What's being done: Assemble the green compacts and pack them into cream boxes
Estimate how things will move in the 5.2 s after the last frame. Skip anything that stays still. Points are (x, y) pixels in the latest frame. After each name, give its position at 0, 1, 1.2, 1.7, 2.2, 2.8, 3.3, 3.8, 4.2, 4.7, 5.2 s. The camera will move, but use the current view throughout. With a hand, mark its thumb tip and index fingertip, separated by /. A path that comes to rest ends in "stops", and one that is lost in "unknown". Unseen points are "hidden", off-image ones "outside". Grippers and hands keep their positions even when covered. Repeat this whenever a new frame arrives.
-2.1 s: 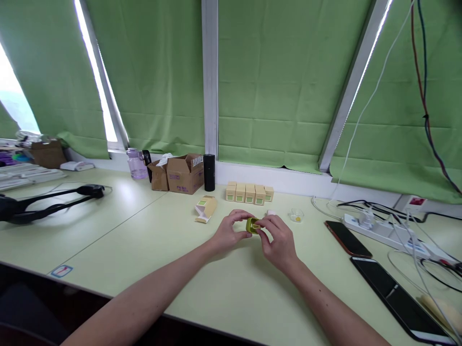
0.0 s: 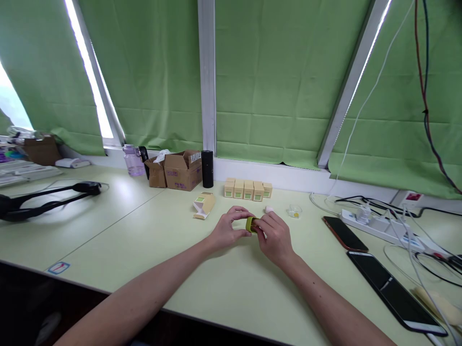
left hand: (252, 235)/(255, 218) (246, 220)/(247, 214) (246, 220)/(246, 223) (247, 221)/(246, 227) (246, 220)/(245, 225) (242, 216)/(241, 222) (244, 224)/(247, 209) (249, 227)/(252, 213) stops
right hand: (257, 224)/(252, 227) (257, 226)/(255, 211) (256, 227)/(254, 214) (255, 228)/(252, 216) (255, 227)/(253, 215) (256, 226)/(254, 214) (258, 227)/(252, 211) (256, 227)/(248, 219) stops

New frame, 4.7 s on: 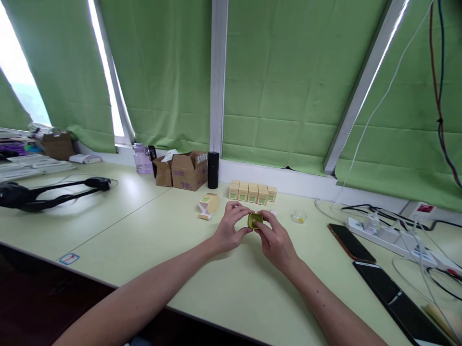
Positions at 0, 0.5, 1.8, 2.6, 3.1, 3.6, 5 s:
green compact cap with gold loop: (254, 221) (255, 220) (256, 228) (249, 215) (248, 214) (248, 212) (249, 218)
small white insert: (273, 212) (273, 212) (273, 212) (272, 213) (273, 212) (267, 216) (263, 219)
left hand: (252, 227)/(256, 214) (253, 228)/(256, 213) (254, 231)/(260, 220) (253, 223)/(250, 208) (252, 220)/(249, 208) (251, 218)/(249, 204) (251, 228)/(252, 213)
right hand: (262, 229)/(251, 223) (261, 229)/(251, 222) (262, 219)/(259, 232) (276, 219)/(274, 205) (273, 212)/(272, 209) (271, 212)/(267, 216) (263, 220)/(261, 213)

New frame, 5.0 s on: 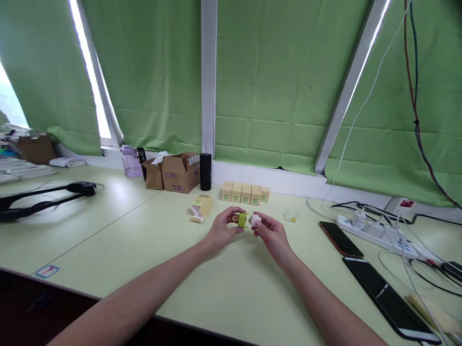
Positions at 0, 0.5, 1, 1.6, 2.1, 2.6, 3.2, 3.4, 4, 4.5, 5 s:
small white insert: (255, 220) (253, 224) (253, 225) (254, 223) (251, 222) (247, 226) (247, 224) stops
left hand: (244, 230)/(245, 214) (247, 233)/(247, 216) (247, 234)/(247, 218) (250, 233)/(249, 217) (250, 227)/(249, 209) (251, 226)/(254, 215) (251, 224)/(254, 214) (252, 223)/(254, 214) (251, 222)/(251, 212) (249, 222)/(252, 213) (248, 218)/(250, 213)
right hand: (255, 221)/(253, 214) (252, 223)/(249, 221) (252, 222)/(250, 222) (252, 221)/(249, 216) (250, 222)/(252, 223) (253, 230)/(245, 219) (254, 229)/(244, 217) stops

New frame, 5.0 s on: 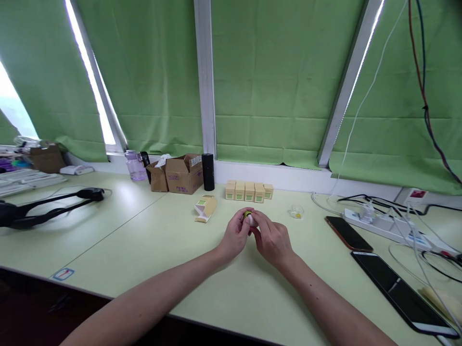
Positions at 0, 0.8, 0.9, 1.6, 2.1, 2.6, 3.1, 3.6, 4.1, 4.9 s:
small white insert: (250, 219) (249, 221) (249, 221) (248, 221) (249, 221) (251, 219) (252, 219) (260, 220) hidden hidden
clear plastic compact base: (296, 212) (296, 212) (296, 212) (296, 212) (296, 212) (296, 212) (296, 212) (296, 212) (296, 212) (284, 215)
left hand: (252, 216)/(254, 211) (258, 223)/(256, 212) (257, 221)/(256, 213) (255, 220)/(256, 214) (256, 220)/(256, 214) (253, 216)/(254, 210) (255, 220)/(255, 209) (246, 224)/(253, 208) (249, 223)/(253, 209) (247, 220)/(246, 207)
right hand: (256, 224)/(251, 214) (255, 226)/(249, 215) (255, 226)/(248, 214) (255, 225)/(248, 217) (255, 225)/(248, 216) (254, 226)/(252, 209) (255, 226)/(257, 210) (260, 215)/(259, 213) (266, 211)/(261, 215) (291, 219)/(286, 218)

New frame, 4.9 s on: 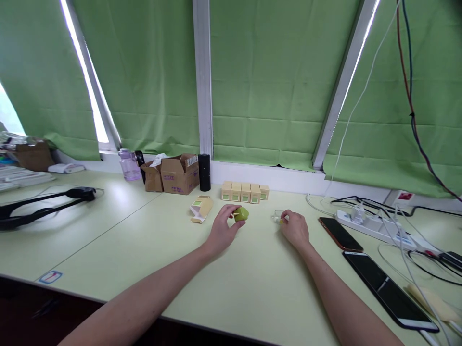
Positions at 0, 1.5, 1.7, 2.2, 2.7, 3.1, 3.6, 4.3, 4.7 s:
green compact cap with gold loop: (241, 214) (237, 207) (238, 208) (242, 216) (244, 219) (243, 220) (244, 222) stops
small white insert: hidden (239, 213) (240, 215) (246, 219) (248, 222) hidden hidden hidden hidden
clear plastic compact base: (279, 216) (254, 224) (251, 226) (251, 225) (251, 225) (250, 226) stops
left hand: (243, 221)/(242, 208) (238, 212)/(237, 205) (239, 213)/(238, 207) (245, 218)/(244, 215) (248, 222)/(246, 216) (250, 225)/(246, 216) (250, 227)/(248, 218) (251, 229)/(250, 223) (249, 226)/(247, 213)
right hand: (286, 221)/(281, 219) (253, 232)/(254, 212) (251, 232)/(252, 214) (252, 230)/(252, 214) (252, 231)/(251, 215) (250, 232)/(250, 217) stops

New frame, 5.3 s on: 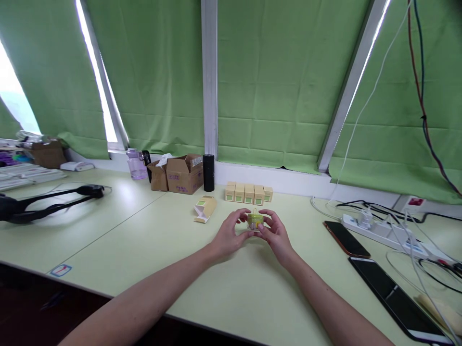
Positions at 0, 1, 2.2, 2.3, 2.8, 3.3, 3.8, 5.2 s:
green compact cap with gold loop: (255, 219) (256, 218) (245, 227) stops
clear plastic compact base: (256, 227) (262, 221) (245, 235) stops
open cream box: (205, 209) (205, 209) (205, 209) (205, 209) (205, 209) (206, 202) (207, 203) (262, 210)
left hand: (254, 232)/(251, 214) (251, 224)/(248, 212) (244, 235)/(250, 223) (244, 236)/(250, 224) (238, 230)/(242, 213) (210, 204)/(199, 194) (210, 208)/(200, 196) (247, 227)/(246, 203)

